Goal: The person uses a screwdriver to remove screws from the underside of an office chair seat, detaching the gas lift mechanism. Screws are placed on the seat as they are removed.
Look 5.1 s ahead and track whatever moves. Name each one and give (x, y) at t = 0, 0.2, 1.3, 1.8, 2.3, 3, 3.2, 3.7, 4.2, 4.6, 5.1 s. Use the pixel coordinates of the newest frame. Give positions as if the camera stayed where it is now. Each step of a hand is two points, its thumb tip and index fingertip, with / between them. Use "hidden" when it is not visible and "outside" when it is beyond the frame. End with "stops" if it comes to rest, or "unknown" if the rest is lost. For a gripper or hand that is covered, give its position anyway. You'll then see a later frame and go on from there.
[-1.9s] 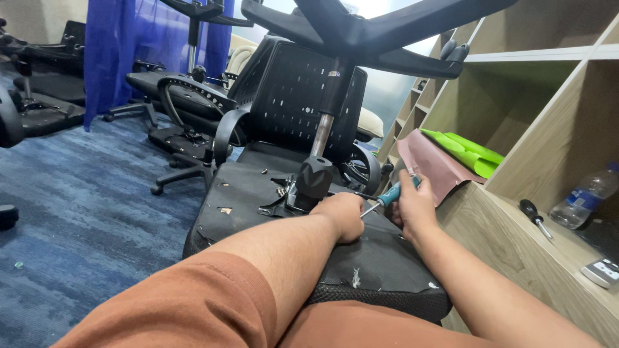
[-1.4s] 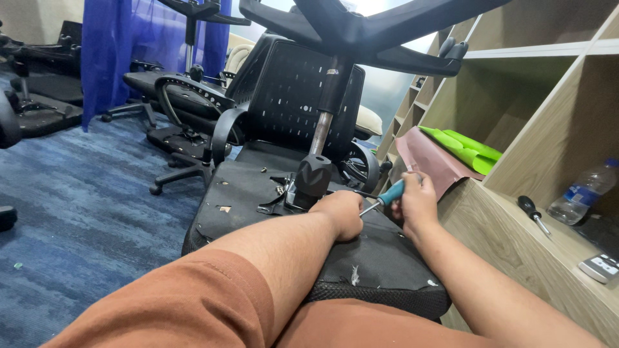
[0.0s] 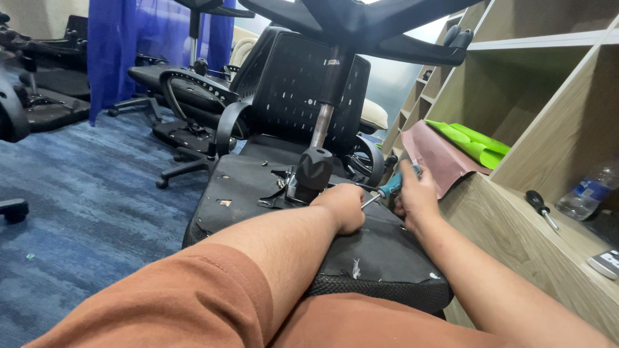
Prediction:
right hand: (405, 165)/(407, 167) (416, 171)/(410, 165) (413, 170)/(413, 159) (416, 169)/(408, 168) (403, 166)/(408, 168) (408, 165)/(409, 163) (417, 171)/(413, 160) (414, 168)/(410, 163) (410, 163)/(411, 164) (401, 164)/(405, 169) (415, 169)/(415, 158)

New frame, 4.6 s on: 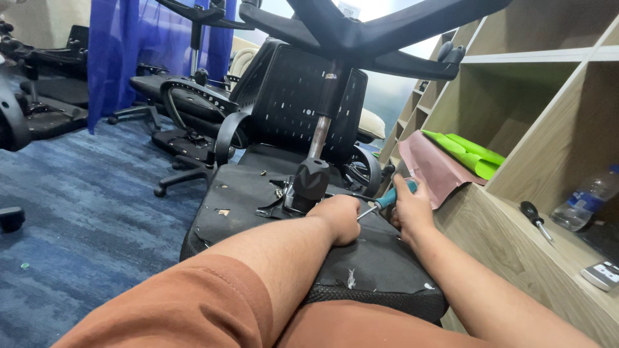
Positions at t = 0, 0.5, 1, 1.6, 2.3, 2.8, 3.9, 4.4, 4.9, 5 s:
right hand: (398, 175)/(402, 179) (411, 180)/(411, 169) (404, 175)/(405, 176) (410, 181)/(408, 171) (406, 173)/(406, 167) (413, 180)/(406, 170) (412, 178)/(407, 170) (410, 181)/(406, 181) (399, 171)/(401, 176) (406, 175)/(403, 171)

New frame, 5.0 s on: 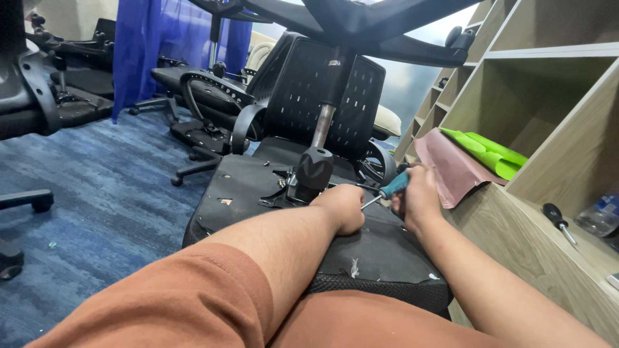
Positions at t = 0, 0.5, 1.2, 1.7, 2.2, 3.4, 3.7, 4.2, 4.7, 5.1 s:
right hand: (411, 166)/(408, 163) (416, 174)/(417, 163) (421, 177)/(423, 166) (414, 167)/(410, 166) (405, 164)/(410, 166) (409, 179)/(416, 174) (406, 177)/(413, 179) (422, 178)/(416, 170) (417, 175)/(416, 174) (414, 169)/(414, 171)

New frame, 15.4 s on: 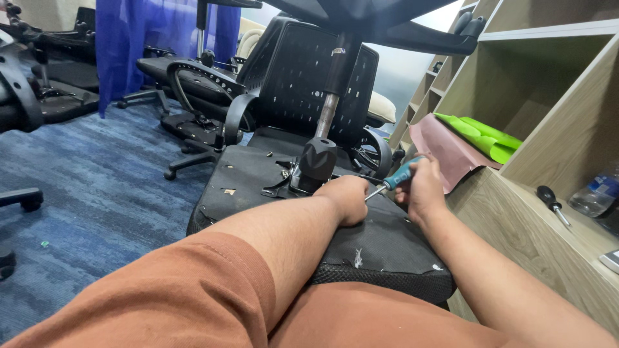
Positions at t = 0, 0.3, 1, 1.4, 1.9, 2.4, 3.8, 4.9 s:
right hand: (415, 161)/(416, 154) (405, 160)/(413, 157) (410, 158)/(412, 157) (412, 158)/(413, 160) (416, 157)/(406, 160) (404, 151)/(411, 152) (407, 156)/(412, 161) (417, 162)/(414, 165)

